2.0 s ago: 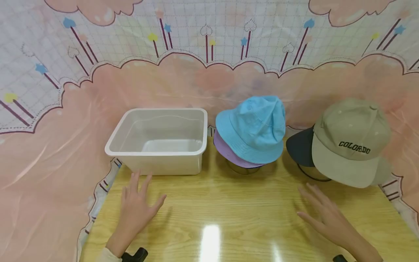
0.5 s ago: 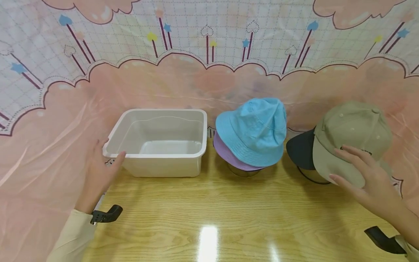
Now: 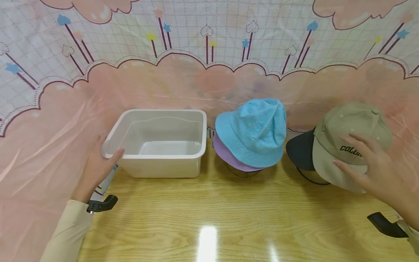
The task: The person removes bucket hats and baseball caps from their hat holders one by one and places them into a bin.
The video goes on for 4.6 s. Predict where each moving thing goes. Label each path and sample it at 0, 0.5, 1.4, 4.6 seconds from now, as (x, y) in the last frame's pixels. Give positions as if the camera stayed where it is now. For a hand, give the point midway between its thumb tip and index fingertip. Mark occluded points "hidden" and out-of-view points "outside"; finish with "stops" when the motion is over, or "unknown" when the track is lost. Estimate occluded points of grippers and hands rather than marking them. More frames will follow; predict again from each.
khaki Colorado baseball cap: (349, 143) (349, 143) (349, 143) (339, 109)
right hand: (331, 149) (343, 132) (346, 115) (360, 58)

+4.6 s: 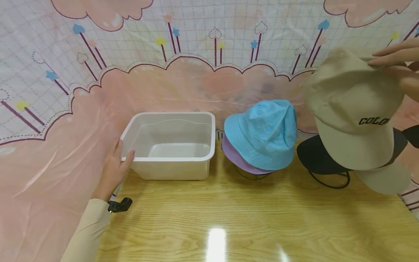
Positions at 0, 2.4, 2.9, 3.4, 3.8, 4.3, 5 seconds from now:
khaki Colorado baseball cap: (355, 108) (180, 94) (162, 112) (162, 124) (159, 126) (160, 140) (162, 147)
right hand: (375, 55) (181, 53) (162, 84) (155, 103) (152, 105) (154, 122) (164, 141)

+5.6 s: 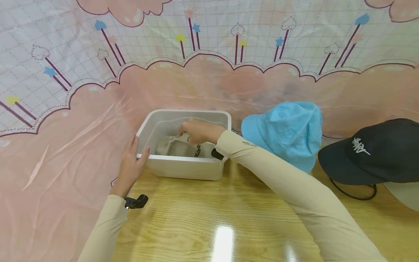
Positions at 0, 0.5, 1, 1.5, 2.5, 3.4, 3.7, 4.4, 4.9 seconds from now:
right hand: (181, 137) (185, 126) (197, 119) (211, 116) (245, 114) (276, 111) (290, 109) (322, 113) (338, 114)

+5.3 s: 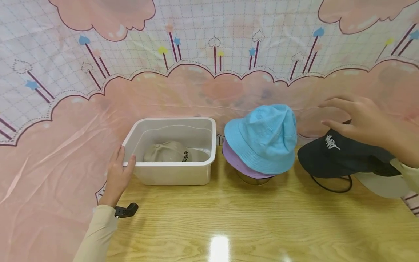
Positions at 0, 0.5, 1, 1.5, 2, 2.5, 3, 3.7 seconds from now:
dark navy baseball cap with white logo: (348, 151) (348, 151) (348, 151) (348, 151) (348, 151) (350, 146) (352, 146) (358, 138)
right hand: (316, 115) (326, 118) (334, 121) (345, 123) (351, 123) (355, 125) (364, 124) (369, 106)

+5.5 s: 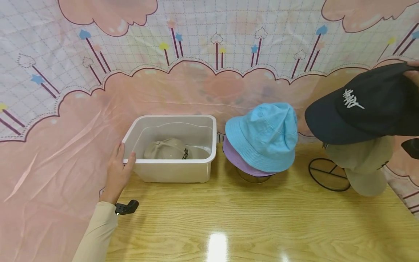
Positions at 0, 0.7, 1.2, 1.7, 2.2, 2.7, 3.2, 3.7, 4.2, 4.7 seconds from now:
dark navy baseball cap with white logo: hidden hidden hidden (337, 72) (305, 73) (277, 77) (251, 80) (222, 92) (202, 104) (188, 116)

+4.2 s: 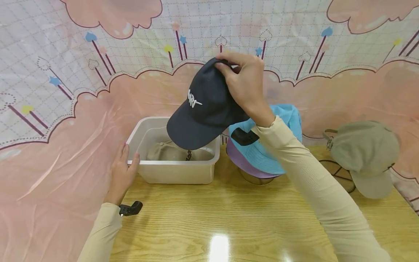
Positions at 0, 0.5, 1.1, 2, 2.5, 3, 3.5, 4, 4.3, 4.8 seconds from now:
dark navy baseball cap with white logo: (206, 106) (191, 118) (177, 131) (173, 146) (173, 149) (177, 148) stops
right hand: (212, 59) (192, 76) (177, 96) (176, 131) (186, 143) (184, 143) (187, 134) (196, 128) (209, 123) (236, 117)

